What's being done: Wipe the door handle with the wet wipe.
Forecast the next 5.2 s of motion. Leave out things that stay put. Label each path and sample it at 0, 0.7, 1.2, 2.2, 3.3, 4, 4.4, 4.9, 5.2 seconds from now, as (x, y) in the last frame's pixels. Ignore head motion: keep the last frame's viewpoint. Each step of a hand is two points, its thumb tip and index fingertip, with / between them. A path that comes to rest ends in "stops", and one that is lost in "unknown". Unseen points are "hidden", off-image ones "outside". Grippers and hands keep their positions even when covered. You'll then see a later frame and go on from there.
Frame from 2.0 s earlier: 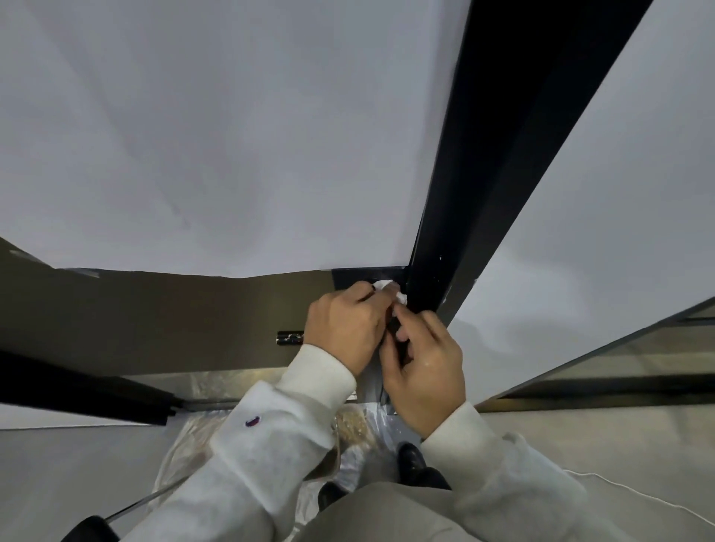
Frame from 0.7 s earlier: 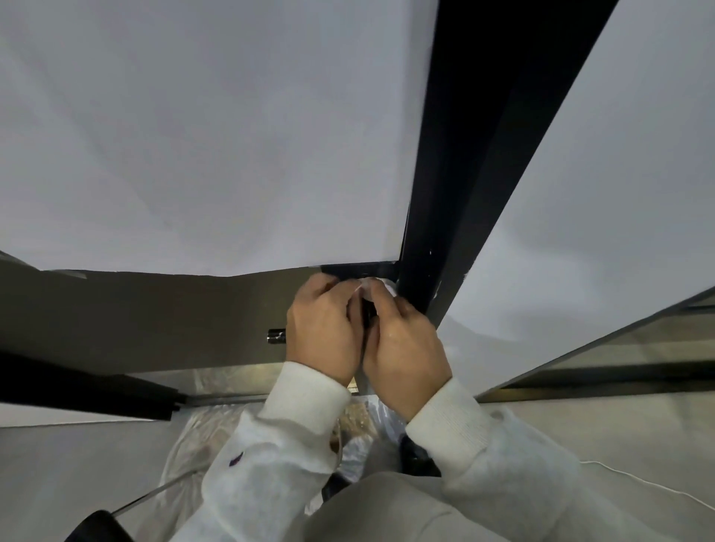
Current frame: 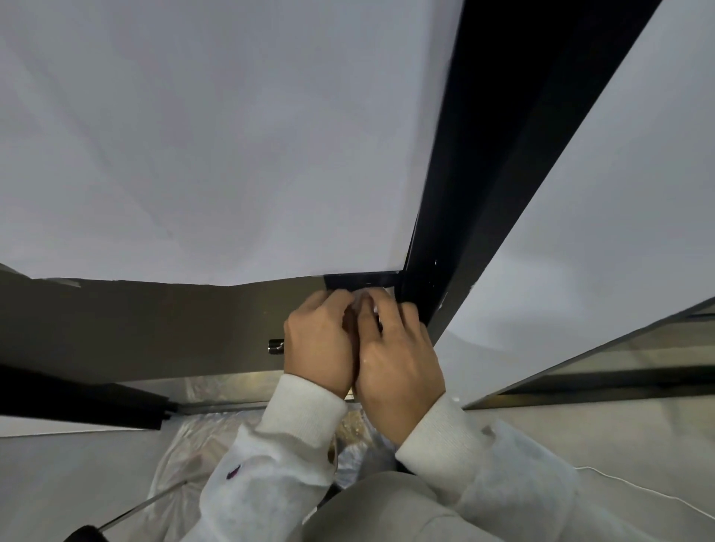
white wet wipe: (369, 294) (369, 294) (367, 296) (358, 322) (390, 307) (366, 322) (364, 320) stops
left hand: (352, 307)/(356, 313) (357, 313)/(369, 299) (344, 323)/(363, 303) (349, 341)/(358, 335) (323, 359)/(352, 330) (325, 372)/(352, 332) stops
right hand: (364, 344)/(369, 305) (375, 334)/(381, 296) (381, 323)/(379, 306) (359, 344)/(353, 329) (384, 320)/(393, 307) (379, 341)/(380, 317) (372, 338)/(370, 330) (369, 339)/(369, 322) (363, 335)/(365, 328)

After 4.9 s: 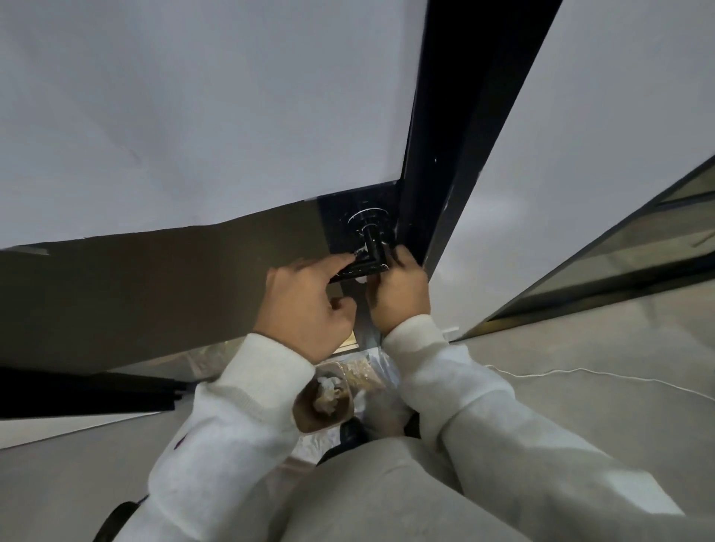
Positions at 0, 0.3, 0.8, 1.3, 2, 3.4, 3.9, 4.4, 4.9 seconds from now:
white wet wipe: (363, 256) (360, 253) (363, 254) (368, 255) (361, 255) (363, 247) (389, 235) (379, 251) (367, 252)
left hand: (343, 296)/(355, 254) (344, 297)/(358, 257) (345, 298)/(361, 253) (348, 296)/(358, 254) (346, 298)/(358, 254) (345, 300)/(362, 252) (348, 303)/(358, 256) (363, 289)/(365, 288) (379, 270)/(376, 259)
right hand: (374, 267)/(370, 253) (367, 265)/(367, 259) (358, 275)/(355, 261) (385, 269)/(382, 251) (371, 273)/(363, 264) (356, 283)/(357, 251) (399, 271)/(390, 242) (386, 269)/(386, 262) (413, 283)/(402, 274)

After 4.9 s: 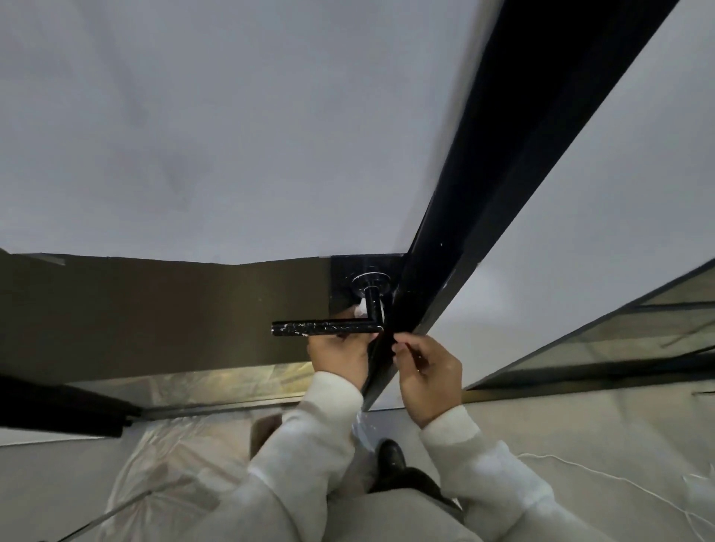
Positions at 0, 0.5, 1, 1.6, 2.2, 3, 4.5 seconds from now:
white wet wipe: (362, 308) (393, 298) (385, 306) (389, 295) (369, 279) (377, 284) (368, 294)
left hand: (371, 328)/(369, 316) (397, 307)/(405, 313) (372, 325)/(372, 316) (356, 330)/(351, 308) (305, 320)/(312, 319) (310, 332)/(313, 316) (308, 331)/(312, 315)
right hand: (401, 345)/(393, 336) (406, 360)/(392, 358) (388, 353)/(379, 351) (389, 329)/(397, 290) (383, 291)/(376, 271) (388, 268)/(388, 292) (365, 290)/(374, 292)

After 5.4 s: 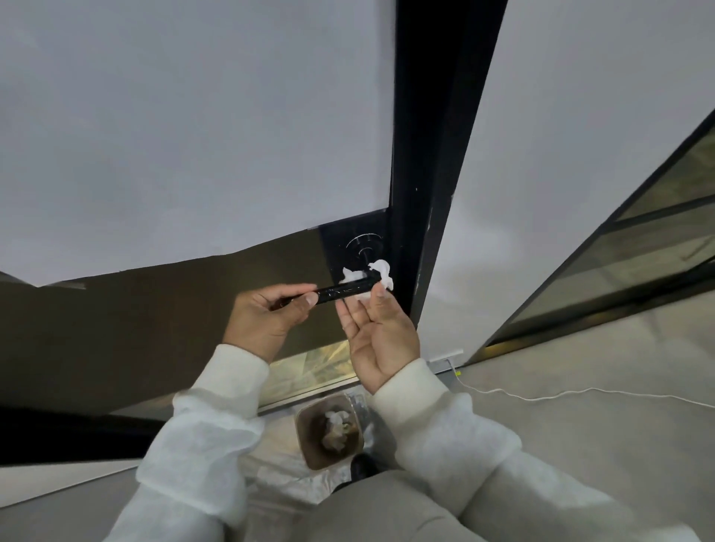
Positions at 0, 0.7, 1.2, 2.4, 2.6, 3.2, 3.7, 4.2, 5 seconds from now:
white wet wipe: (373, 276) (387, 270) (369, 265) (267, 308) (267, 334) (357, 319) (381, 283) (363, 307) (385, 275)
left hand: (314, 297)/(314, 285) (344, 301)/(353, 278) (292, 285)/(306, 289) (273, 347)/(272, 317) (259, 347)/(261, 330) (315, 318)/(319, 320) (372, 311)/(361, 298) (313, 318)/(305, 308) (317, 296)/(319, 284)
right hand: (373, 288)/(359, 280) (392, 272)/(375, 268) (369, 255)/(361, 262) (253, 319)/(269, 331) (259, 347)/(266, 356) (370, 311)/(366, 309) (389, 262)/(386, 258) (373, 302)/(363, 287) (381, 262)/(369, 254)

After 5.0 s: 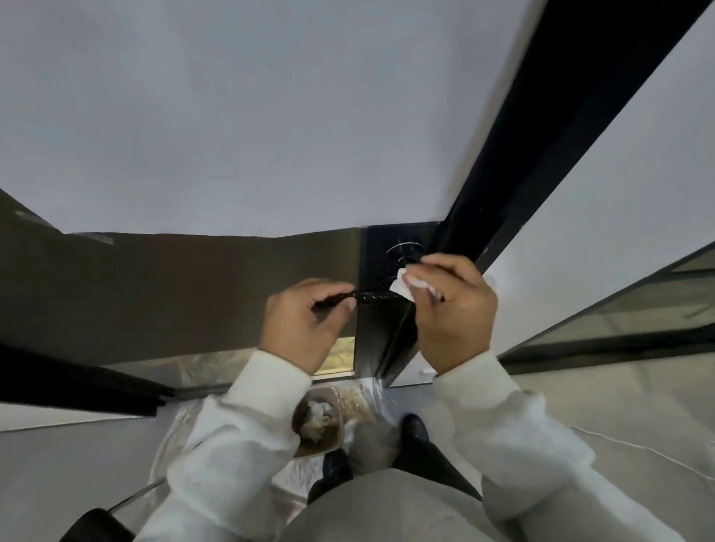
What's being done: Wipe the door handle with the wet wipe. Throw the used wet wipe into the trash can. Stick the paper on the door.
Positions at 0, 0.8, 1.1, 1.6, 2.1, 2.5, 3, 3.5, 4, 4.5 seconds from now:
white wet wipe: (409, 284) (351, 339) (324, 389) (329, 421) (319, 418) (319, 412) (319, 412) (319, 412) (319, 412) hidden
left hand: (350, 297)/(353, 286) (328, 313)/(316, 290) (315, 399)/(316, 399) (316, 426)/(311, 426) (307, 434)/(307, 430) (301, 437)/(302, 435) (280, 421)/(285, 436) (243, 419)/(246, 413) (178, 311)/(180, 314) outside
right hand: (421, 275)/(412, 264) (359, 335)/(349, 325) (322, 391)/(326, 393) (322, 425)/(314, 423) (317, 424)/(314, 422) (308, 428)/(309, 427) (303, 424)/(293, 422) (244, 407)/(242, 414) (188, 293)/(186, 314) outside

